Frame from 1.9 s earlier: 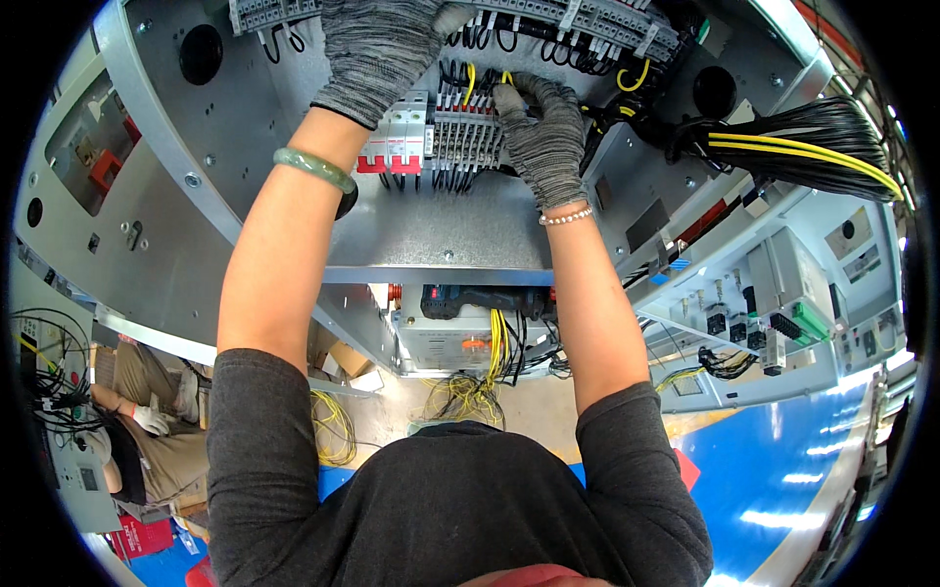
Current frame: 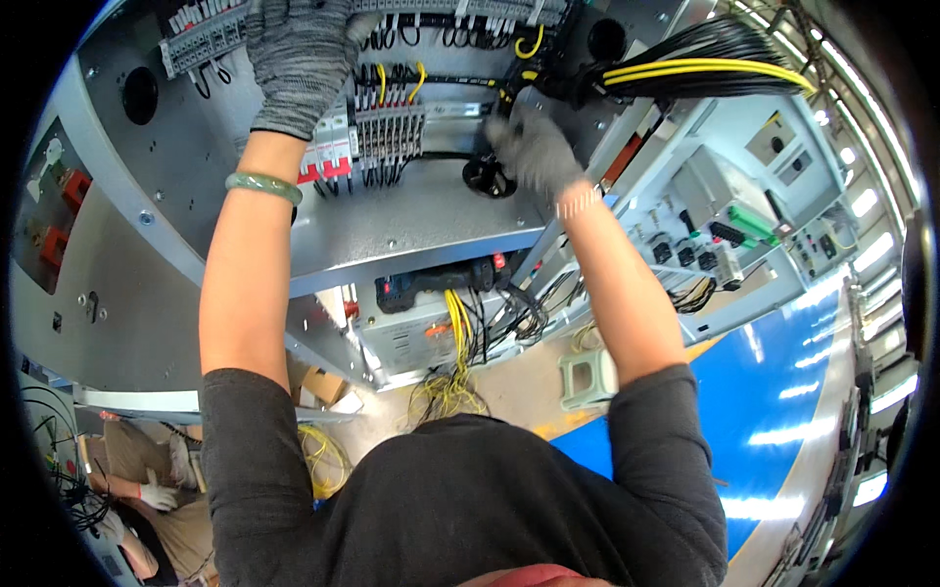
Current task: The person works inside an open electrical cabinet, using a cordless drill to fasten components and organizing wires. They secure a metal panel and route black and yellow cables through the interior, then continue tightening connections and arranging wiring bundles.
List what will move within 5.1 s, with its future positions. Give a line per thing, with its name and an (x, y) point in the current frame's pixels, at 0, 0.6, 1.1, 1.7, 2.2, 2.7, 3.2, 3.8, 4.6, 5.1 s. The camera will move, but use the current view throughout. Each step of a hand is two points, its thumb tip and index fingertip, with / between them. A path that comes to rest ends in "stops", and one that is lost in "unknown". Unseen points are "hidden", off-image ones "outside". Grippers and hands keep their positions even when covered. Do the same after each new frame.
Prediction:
black and yellow cable bundle: (698, 68) (723, 76) (697, 67) stops
left hand: (373, 4)/outside (377, 9)/outside (367, 12)/outside (375, 14)/outside (359, 12)/outside (278, 22)/(296, 27) (279, 29)/(279, 47) (273, 42)/(258, 41) (260, 42)/(252, 39) (262, 62)/(252, 53)
right hand: (504, 134)/(511, 107) (576, 95)/(567, 77) (561, 95)/(545, 75) (463, 115)/(442, 75) (381, 6)/outside (386, 2)/outside outside stops

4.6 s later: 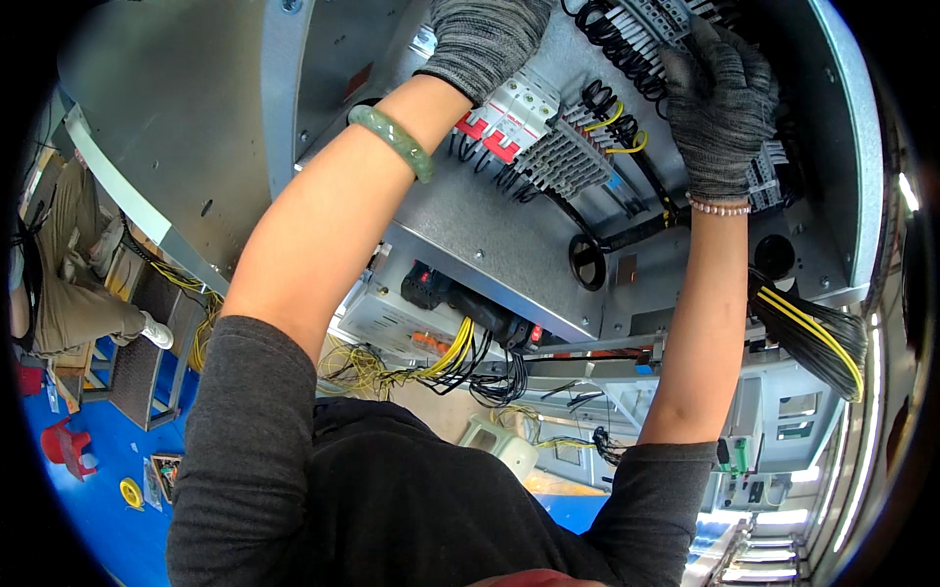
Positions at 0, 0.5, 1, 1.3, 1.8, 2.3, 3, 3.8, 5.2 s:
left hand: outside outside (586, 11)/outside outside outside outside outside outside outside

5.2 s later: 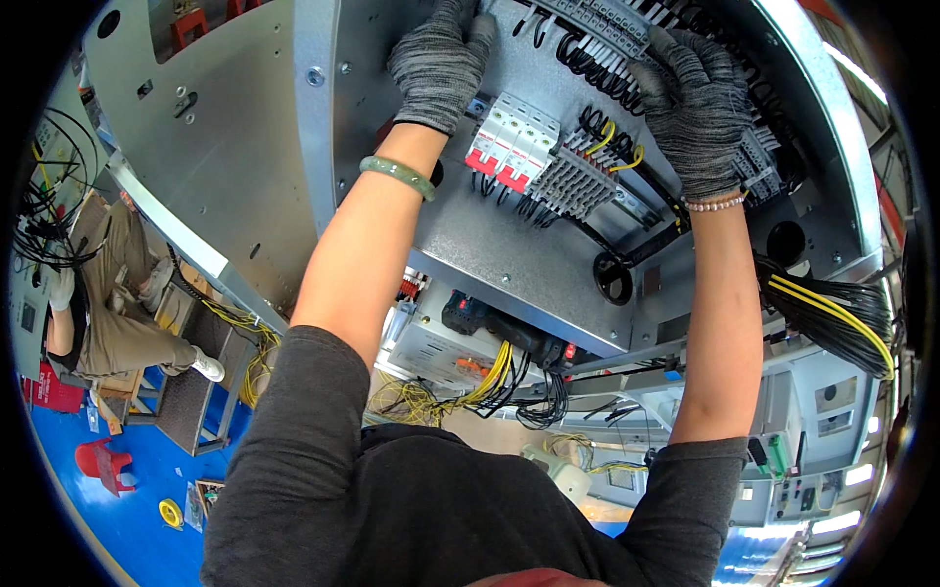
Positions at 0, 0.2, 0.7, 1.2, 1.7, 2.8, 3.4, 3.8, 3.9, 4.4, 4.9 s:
left hand: (478, 24)/(456, 13) (469, 11)/(455, 5) (493, 49)/(469, 32) (531, 28)/(504, 13) (526, 26)/(504, 13) (527, 41)/(520, 32) (573, 67)/(556, 40) (577, 63)/(563, 44) (575, 57)/(563, 42) (571, 62)/(559, 41) (577, 48)/(559, 34)

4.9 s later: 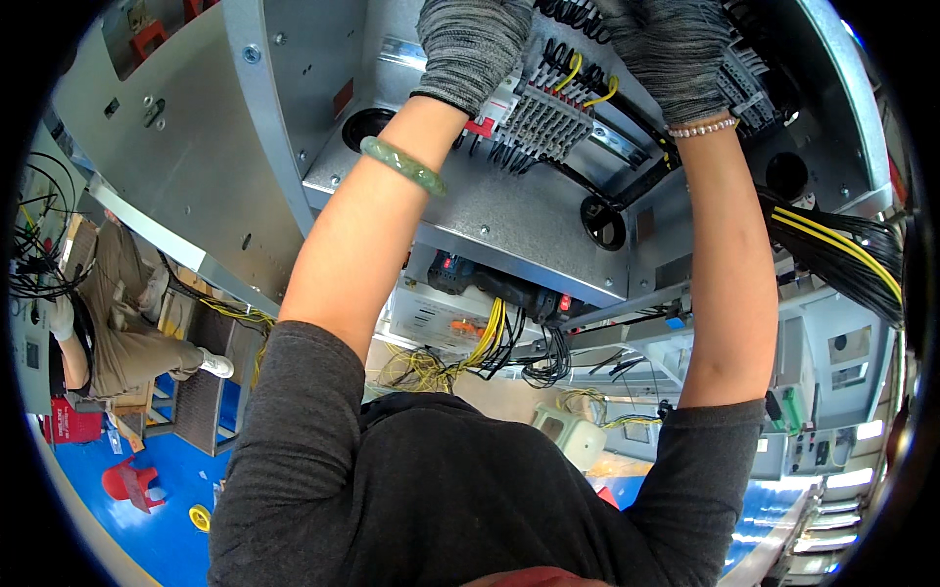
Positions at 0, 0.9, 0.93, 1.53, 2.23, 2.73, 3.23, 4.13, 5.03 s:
right hand: outside (630, 91)/(634, 80) (627, 87)/(629, 77) (587, 52)/(613, 58) (588, 45)/(610, 57) (570, 21)/(562, 27) (585, 15)/(576, 21) (590, 75)/(604, 61) (605, 37)/(592, 47)

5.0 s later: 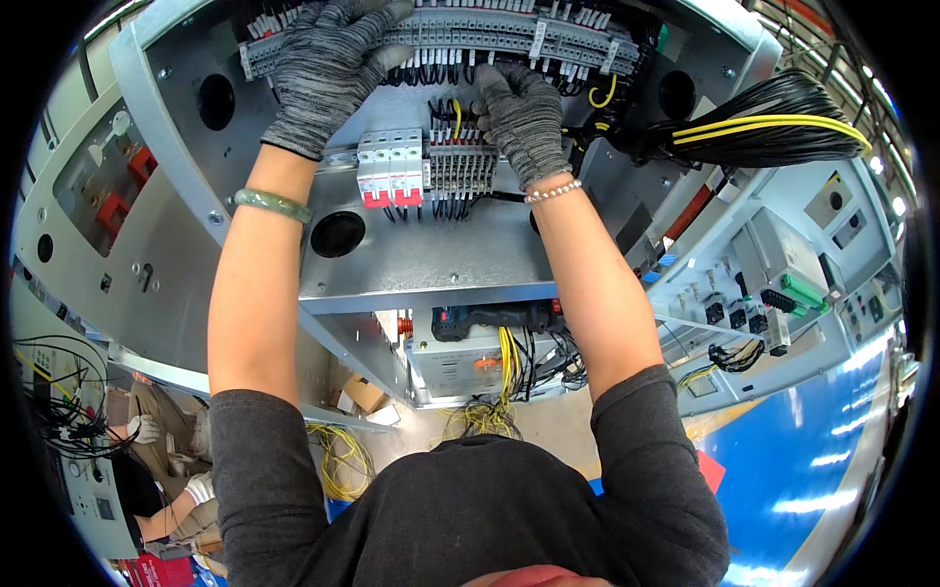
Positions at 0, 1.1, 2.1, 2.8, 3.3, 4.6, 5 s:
left hand: (397, 52)/(402, 7) (386, 50)/(393, 9) (422, 55)/(426, 12) (418, 48)/(418, 5) (419, 46)/(418, 4) (400, 64)/(405, 18) (392, 71)/(402, 26)
right hand: (474, 72)/(472, 84) (558, 104)/(593, 84) (559, 113)/(605, 45) (543, 57)/(550, 72) (553, 72)/(560, 71) (528, 439)/(526, 426) (532, 445)/(530, 431)

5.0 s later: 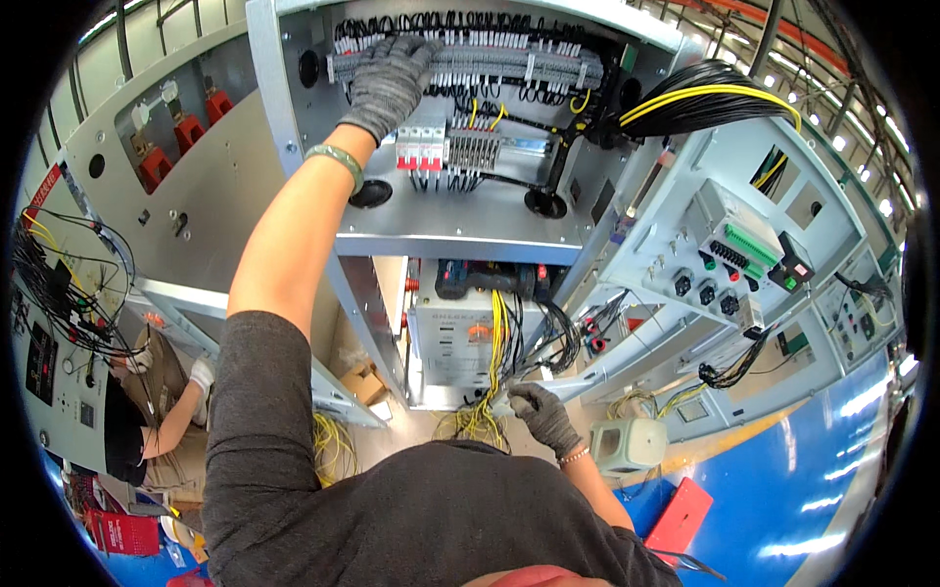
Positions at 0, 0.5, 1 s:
left hand: (427, 74)/(438, 42) (420, 104)/(429, 70) (365, 468)/(362, 463)

